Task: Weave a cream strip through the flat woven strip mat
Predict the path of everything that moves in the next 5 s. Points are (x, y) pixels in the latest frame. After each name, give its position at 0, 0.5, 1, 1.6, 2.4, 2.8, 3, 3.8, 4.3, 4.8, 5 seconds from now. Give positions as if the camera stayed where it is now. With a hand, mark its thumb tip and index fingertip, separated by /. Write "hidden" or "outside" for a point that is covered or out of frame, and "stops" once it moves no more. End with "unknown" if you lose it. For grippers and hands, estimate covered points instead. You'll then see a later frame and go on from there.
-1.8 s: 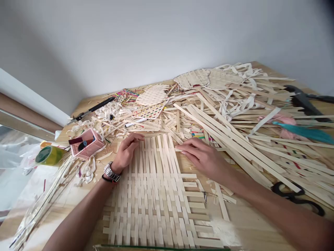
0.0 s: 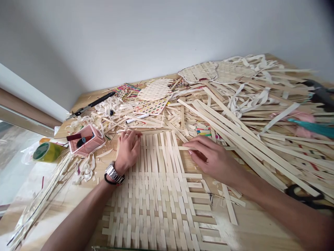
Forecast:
flat cream weaving strip: (167, 148) (167, 148) (166, 148) (165, 147) (164, 148) (161, 148) stops
left hand: (138, 140)/(142, 138) (136, 139)/(139, 136) (138, 140)/(142, 137) (138, 138)/(141, 137) (137, 141)/(140, 135) (133, 142)/(139, 139) (131, 143)/(138, 139) (133, 141)/(137, 139) (134, 142)/(137, 138) stops

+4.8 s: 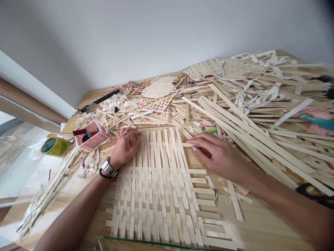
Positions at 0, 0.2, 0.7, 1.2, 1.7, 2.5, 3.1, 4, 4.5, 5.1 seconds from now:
left hand: (139, 139)/(142, 135) (139, 140)/(143, 136) (139, 139)/(142, 136) (139, 140)/(142, 135) (138, 139)/(141, 135) (134, 139)/(139, 134) (131, 136)/(139, 134) (129, 134)/(133, 134) (129, 137)/(134, 135) (127, 139)/(131, 134)

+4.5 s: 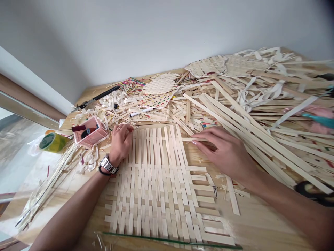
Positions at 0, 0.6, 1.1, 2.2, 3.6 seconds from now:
left hand: (128, 134)/(134, 132) (127, 136)/(131, 131) (126, 138)/(134, 131) (121, 133)/(128, 132) (119, 132)/(124, 132)

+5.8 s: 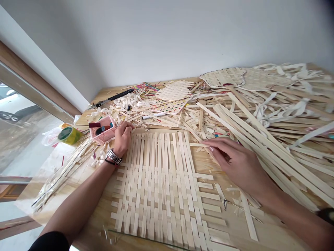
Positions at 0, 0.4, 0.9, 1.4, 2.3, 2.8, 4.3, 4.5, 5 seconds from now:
flat cream weaving strip: (163, 142) (159, 144) (153, 142) (154, 142) (158, 147) (161, 147) (161, 149) (162, 150) (157, 152)
right hand: (210, 147)/(201, 144) (207, 150)/(197, 148) (194, 144)/(185, 144) (190, 143)/(185, 142) (199, 148)/(196, 154) (190, 146)/(187, 148) (180, 152)/(181, 155) (181, 152)/(181, 157) (175, 157)/(174, 158)

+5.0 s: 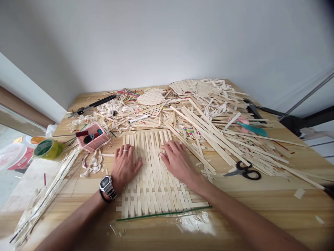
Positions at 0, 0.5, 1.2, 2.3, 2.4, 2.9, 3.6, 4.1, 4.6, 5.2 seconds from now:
left hand: (139, 156)/(136, 150) (139, 158)/(136, 153) (141, 161)/(141, 155) (148, 164)/(147, 155) (148, 164)/(147, 156) (140, 158)/(137, 152) (137, 163)/(134, 154) (136, 162)/(134, 154) (136, 163)/(134, 156) (136, 163)/(133, 159)
right hand: (162, 152)/(162, 152) (161, 151)/(161, 153) (151, 138)/(150, 141) (162, 151)/(161, 153) (161, 151)/(161, 154) (162, 151)/(162, 154) (163, 150)/(162, 154) (164, 151)/(163, 154) stops

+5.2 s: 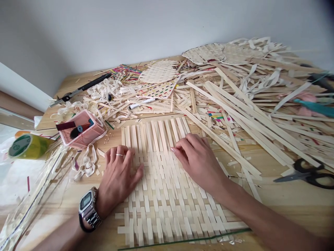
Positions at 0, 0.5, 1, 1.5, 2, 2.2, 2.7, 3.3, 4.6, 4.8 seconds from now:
left hand: (138, 163)/(135, 157) (139, 162)/(135, 159) (140, 165)/(141, 155) (140, 165)/(141, 156) (140, 164)/(141, 156) (140, 165)/(140, 156) (138, 164)/(140, 150) (133, 164)/(138, 142) stops
right hand: (175, 146)/(178, 153) (172, 147)/(179, 156) (172, 152)/(171, 157) (171, 152)/(171, 158) (169, 152)/(171, 158) (169, 153)/(170, 157) (160, 167)/(158, 154) (165, 160)/(160, 147) stops

